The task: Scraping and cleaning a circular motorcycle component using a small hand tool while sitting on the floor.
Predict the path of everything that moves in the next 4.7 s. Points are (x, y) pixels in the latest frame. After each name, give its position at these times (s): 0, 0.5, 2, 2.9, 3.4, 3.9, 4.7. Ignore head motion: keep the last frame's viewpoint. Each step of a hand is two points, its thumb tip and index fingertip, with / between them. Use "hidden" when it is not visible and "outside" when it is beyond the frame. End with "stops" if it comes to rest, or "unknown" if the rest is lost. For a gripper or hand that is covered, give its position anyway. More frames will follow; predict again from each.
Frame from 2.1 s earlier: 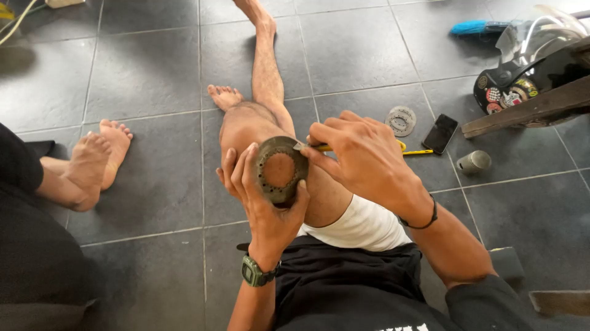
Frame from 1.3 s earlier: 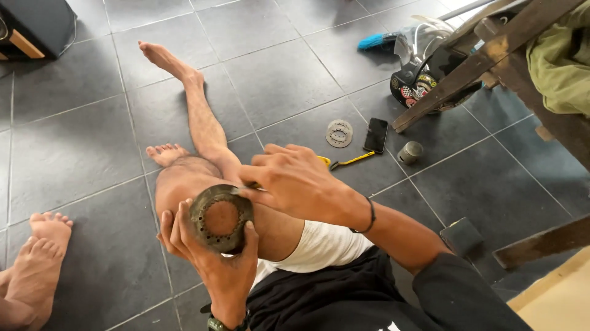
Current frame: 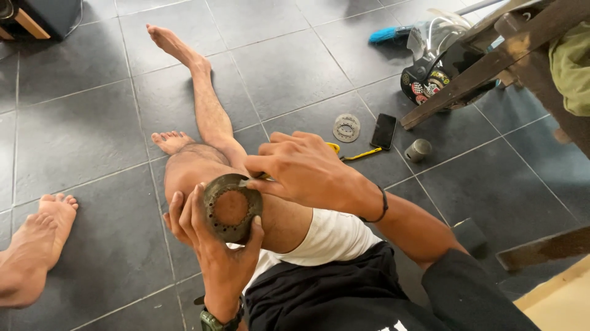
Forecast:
yellow utility knife: (284, 167) (278, 165) (276, 158) (284, 154) (276, 153) (282, 155) (296, 163)
left hand: (255, 220)/(197, 190) (255, 220)/(197, 190) (258, 218)/(204, 190) (258, 219)/(207, 190) (259, 218)/(209, 190) stops
right hand: (245, 189)/(264, 177) (241, 186)/(255, 173) (239, 186)/(258, 172) (253, 178)/(269, 165) (237, 180)/(260, 169) (250, 182)/(268, 166) (263, 184)/(277, 171)

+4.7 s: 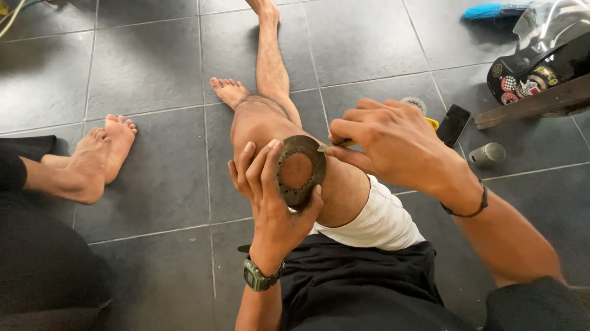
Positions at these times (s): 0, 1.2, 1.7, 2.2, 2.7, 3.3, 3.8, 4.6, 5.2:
right hand: (328, 153)/(345, 143) (315, 153)/(340, 143) (324, 153)/(345, 145) (315, 148)/(338, 138) (327, 155)/(349, 147) (324, 152)/(348, 143) (323, 150)/(346, 141) (323, 146)/(346, 135) (330, 153)/(350, 146)

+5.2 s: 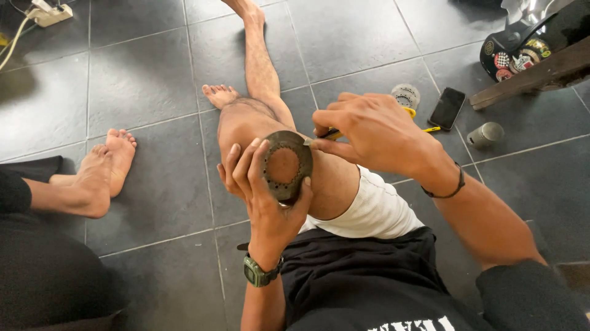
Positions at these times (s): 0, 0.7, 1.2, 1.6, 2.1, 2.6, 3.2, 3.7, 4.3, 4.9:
dark metal ring plate with toothed centre hole: (284, 166) (285, 166) (286, 166) (284, 165) (286, 166) (286, 165) (286, 165) (279, 166) (264, 172) (292, 198)
yellow utility knife: (350, 130) (351, 133) (343, 128) (346, 129) (355, 146) (350, 142) (355, 154) (350, 141) (307, 136) (331, 156)
left hand: (303, 181)/(264, 147) (305, 181)/(264, 147) (307, 182)/(266, 149) (306, 179)/(264, 148) (306, 179)/(265, 148) (307, 178)/(266, 148) (308, 175)/(264, 148) (304, 177)/(250, 154) (271, 178)/(224, 174) (225, 204)/(263, 152)
right hand: (312, 147)/(332, 139) (309, 150)/(334, 138) (300, 144)/(326, 133) (304, 144)/(323, 134) (312, 158)/(330, 151) (310, 153)/(326, 145) (316, 161)/(335, 157) (319, 136)/(323, 138) (280, 146)/(288, 150) (296, 173)/(323, 182)

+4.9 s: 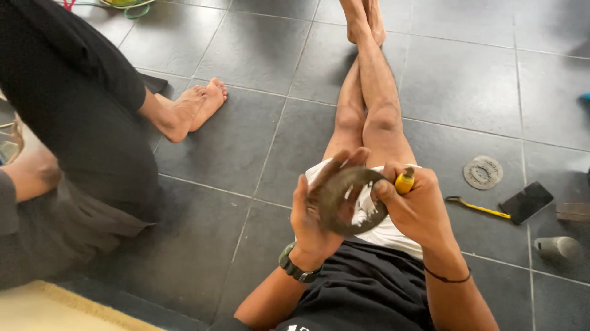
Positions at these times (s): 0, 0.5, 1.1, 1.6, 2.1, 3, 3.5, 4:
dark metal ring plate with toothed centre hole: (353, 200) (425, 191) (451, 214) (466, 224) (415, 215) (406, 229) stops
yellow utility knife: (405, 182) (504, 205) (495, 231) (492, 234) (445, 219) (424, 229) (424, 228) (425, 233)
left hand: (299, 175)/(349, 150) (395, 176)/(435, 155) (427, 201)/(465, 182) (442, 216)/(488, 196) (390, 207)/(427, 192) (392, 211)/(420, 209) stops
right hand: (366, 181)/(384, 201) (496, 204)/(504, 208) (486, 229)/(491, 223) (476, 229)/(483, 228) (436, 214)/(444, 216) (416, 225)/(419, 223) (417, 227)/(423, 226) (416, 230)/(421, 229)

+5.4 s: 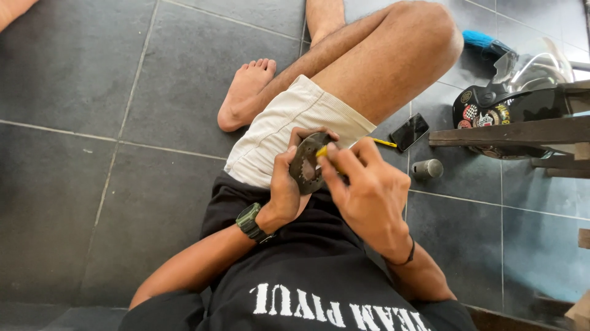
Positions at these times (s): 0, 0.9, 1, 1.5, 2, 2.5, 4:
yellow utility knife: (333, 161) (332, 159) (325, 166) (324, 170) (327, 166) (329, 164) (329, 169)
right hand: (323, 157)/(330, 156) (323, 156)/(330, 156) (315, 166)/(323, 167) (313, 169)/(320, 165) (317, 165)/(321, 161) (317, 164)/(322, 161) (311, 172)/(318, 168)

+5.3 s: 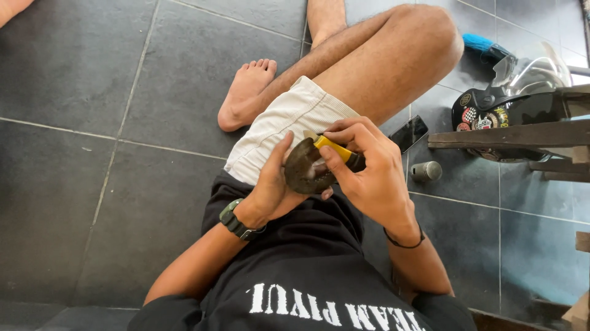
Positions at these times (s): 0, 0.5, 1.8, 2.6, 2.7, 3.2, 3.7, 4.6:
dark metal ring plate with toothed centre hole: (310, 166) (314, 158) (308, 159) (304, 160) (303, 160) (296, 160) stops
yellow utility knife: (338, 152) (348, 149) (333, 153) (318, 169) (327, 155) (320, 154) (318, 159) (312, 157)
left hand: (293, 129)/(334, 149) (291, 142)/(328, 113) (287, 147)/(315, 127) (280, 142)/(308, 126) (284, 141)/(310, 127) (275, 145)/(300, 126) (278, 145)/(303, 129) (274, 147)/(300, 129)
right hand: (325, 146)/(328, 140) (334, 143)/(347, 141) (321, 148)/(333, 150) (309, 164)/(316, 168) (317, 151)/(327, 150) (306, 152)/(318, 151) (307, 154)/(319, 157) (303, 151)/(313, 154)

